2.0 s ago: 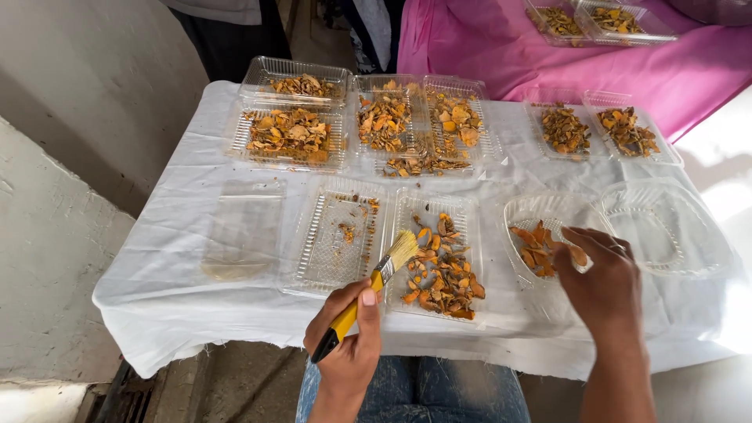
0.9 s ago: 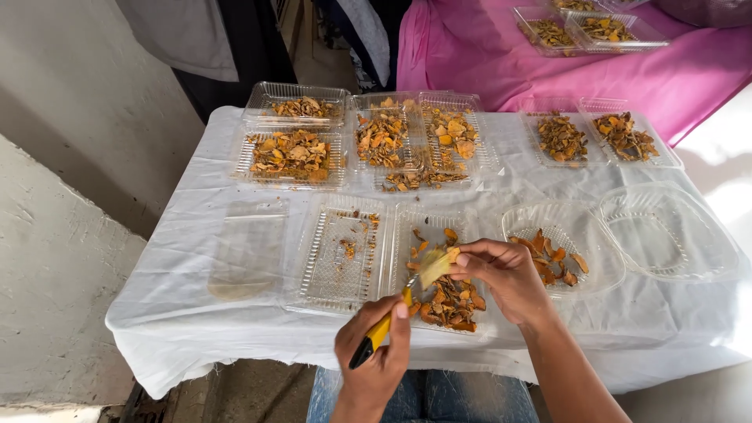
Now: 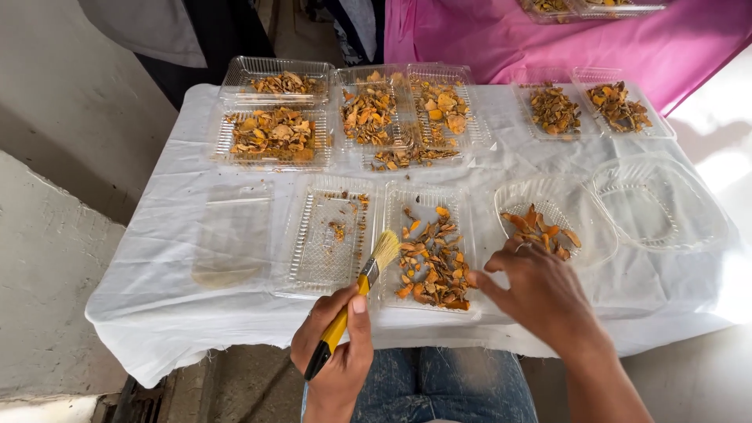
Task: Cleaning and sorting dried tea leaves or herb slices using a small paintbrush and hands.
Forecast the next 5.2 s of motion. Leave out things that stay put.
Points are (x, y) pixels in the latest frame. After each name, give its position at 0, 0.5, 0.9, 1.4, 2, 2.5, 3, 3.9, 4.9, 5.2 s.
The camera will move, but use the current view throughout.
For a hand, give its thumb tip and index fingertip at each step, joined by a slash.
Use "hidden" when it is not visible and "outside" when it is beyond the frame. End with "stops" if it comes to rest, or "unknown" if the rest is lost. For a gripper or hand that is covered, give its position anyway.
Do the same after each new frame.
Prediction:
yellow and black paintbrush: (355, 301) (390, 299) (413, 292) (376, 286) (369, 282) (419, 305) (408, 299) (351, 285) (402, 289) (369, 297)
dried orange herb slice: hidden hidden hidden hidden (431, 274) (460, 234) (469, 245) hidden hidden hidden
left hand: (362, 304)/(355, 288) (398, 310)/(394, 291) (413, 305)/(412, 291) (383, 291)/(378, 275) (378, 292)/(373, 274) (417, 320)/(417, 303) (406, 309)/(407, 295) (356, 289)/(350, 275) (408, 301)/(403, 285) (380, 302)/(375, 286)
right hand: (475, 275)/(489, 278) (468, 263)/(463, 252) (456, 256)/(453, 242) (517, 247)/(519, 237) (436, 278)/(434, 273) (468, 245)/(469, 229) (480, 255)/(473, 251) (469, 246)/(461, 233) (447, 246)/(444, 233) (561, 229)/(558, 224)

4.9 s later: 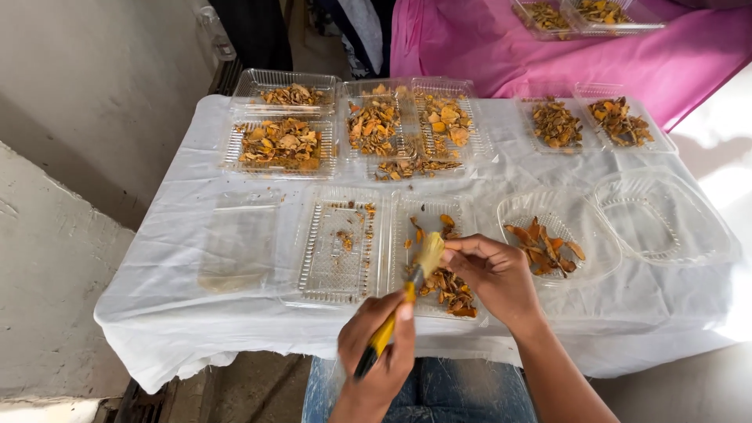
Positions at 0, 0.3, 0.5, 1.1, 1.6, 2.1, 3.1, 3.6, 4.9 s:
yellow and black paintbrush: (401, 302) (368, 309) (370, 307) (367, 306) (413, 310) (403, 305) (401, 303) (387, 301) (413, 313)
dried orange herb slice: (447, 220) (447, 220) (447, 220) (440, 224) (444, 243) (450, 238) hidden hidden hidden
left hand: (406, 313)/(401, 298) (378, 314)/(375, 299) (376, 312)/(373, 296) (375, 312)/(370, 295) (424, 318)/(418, 304) (412, 309)/(407, 296) (405, 315)/(401, 298) (393, 306)/(393, 295) (423, 322)/(416, 308)
right hand: (446, 260)/(443, 247) (558, 244)/(555, 239) (535, 247)/(533, 236) (446, 228)/(442, 227) (444, 248)/(444, 239) (457, 246)/(454, 234) (449, 259)/(444, 246) (520, 245)/(520, 236) (458, 255)/(453, 248)

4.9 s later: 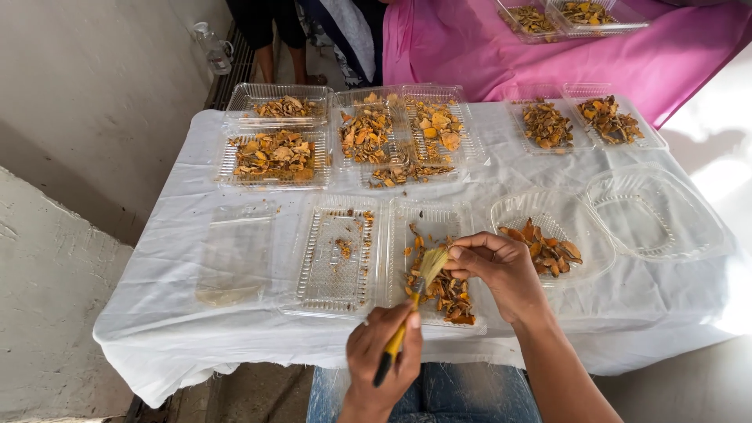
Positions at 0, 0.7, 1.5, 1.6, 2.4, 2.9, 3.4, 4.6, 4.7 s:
yellow and black paintbrush: (410, 313) (380, 306) (380, 310) (394, 313) (387, 304) (371, 306) (379, 305) (398, 308) (395, 308)
dried orange herb slice: hidden hidden (455, 276) (449, 250) (516, 236) hidden hidden hidden hidden
left hand: (420, 321)/(412, 308) (387, 312)/(379, 294) (389, 318)/(384, 301) (399, 324)/(401, 311) (396, 317)/(392, 303) (378, 311)/(373, 294) (386, 313)/(379, 294) (401, 311)/(401, 300) (398, 310)/(398, 300)
right hand: (454, 254)/(449, 247) (493, 260)/(485, 244) (460, 278)/(458, 276) (455, 265)/(453, 260) (522, 253)/(524, 248) (486, 236)/(480, 229) (454, 259)/(444, 254) (444, 270)/(436, 249) (444, 272)/(437, 250)

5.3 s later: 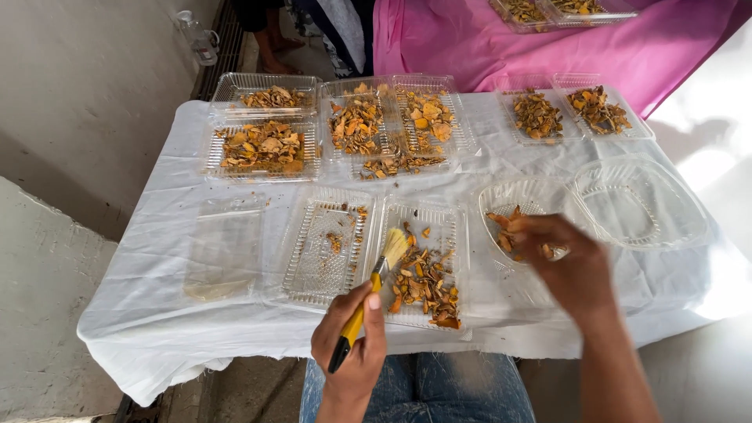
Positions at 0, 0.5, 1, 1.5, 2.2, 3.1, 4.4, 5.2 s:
yellow and black paintbrush: (369, 296) (380, 289) (399, 309) (407, 313) (369, 296) (390, 294) (398, 312) (369, 304)
left hand: (377, 302)/(371, 287) (385, 298)/(378, 281) (404, 325)/(400, 310) (410, 323)/(405, 310) (376, 305)/(371, 289) (395, 304)/(390, 286) (402, 320)/(402, 312) (375, 311)/(369, 294)
right hand: (516, 241)/(512, 229) (457, 278)/(445, 280) (447, 264)/(444, 253) (454, 257)/(453, 251) (452, 264)/(443, 249) (455, 256)/(440, 248) (445, 267)/(442, 249) (456, 297)/(464, 306)

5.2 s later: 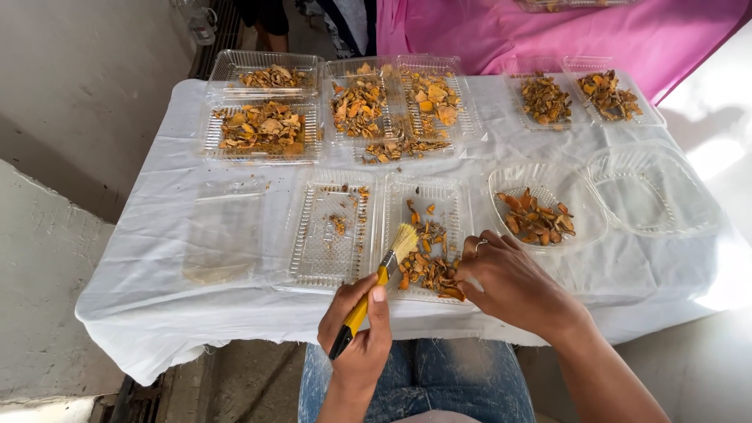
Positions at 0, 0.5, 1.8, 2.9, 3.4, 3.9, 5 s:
yellow and black paintbrush: (375, 288) (391, 301) (383, 283) (388, 281) (387, 283) (418, 300) (401, 294)
left hand: (381, 294)/(375, 278) (399, 313)/(398, 304) (388, 290)/(382, 274) (394, 292)/(387, 272) (393, 292)/(387, 275) (421, 309)/(414, 296) (410, 307)/(399, 291)
right hand: (462, 283)/(469, 292) (455, 249)/(452, 240) (450, 257)/(452, 258) (556, 210)/(553, 206) (449, 269)/(451, 271) (459, 252)/(452, 246) (441, 252)/(440, 239)

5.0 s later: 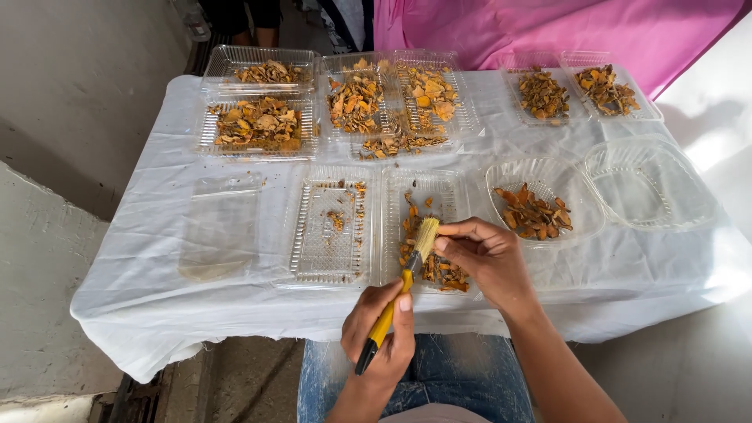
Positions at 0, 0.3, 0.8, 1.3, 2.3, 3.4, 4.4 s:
yellow and black paintbrush: (399, 289) (399, 290) (402, 287) (404, 286) (359, 278) (388, 286) (351, 285)
left hand: (408, 301)/(397, 286) (402, 297)/(402, 285) (405, 298)/(400, 287) (409, 301)/(400, 287) (363, 284)/(357, 268) (395, 287)/(394, 280) (356, 288)/(350, 274)
right hand: (439, 247)/(438, 233) (447, 239)/(446, 229) (447, 241)/(443, 231) (450, 243)/(449, 233) (424, 234)/(418, 216) (468, 233)/(484, 224) (428, 238)/(428, 246)

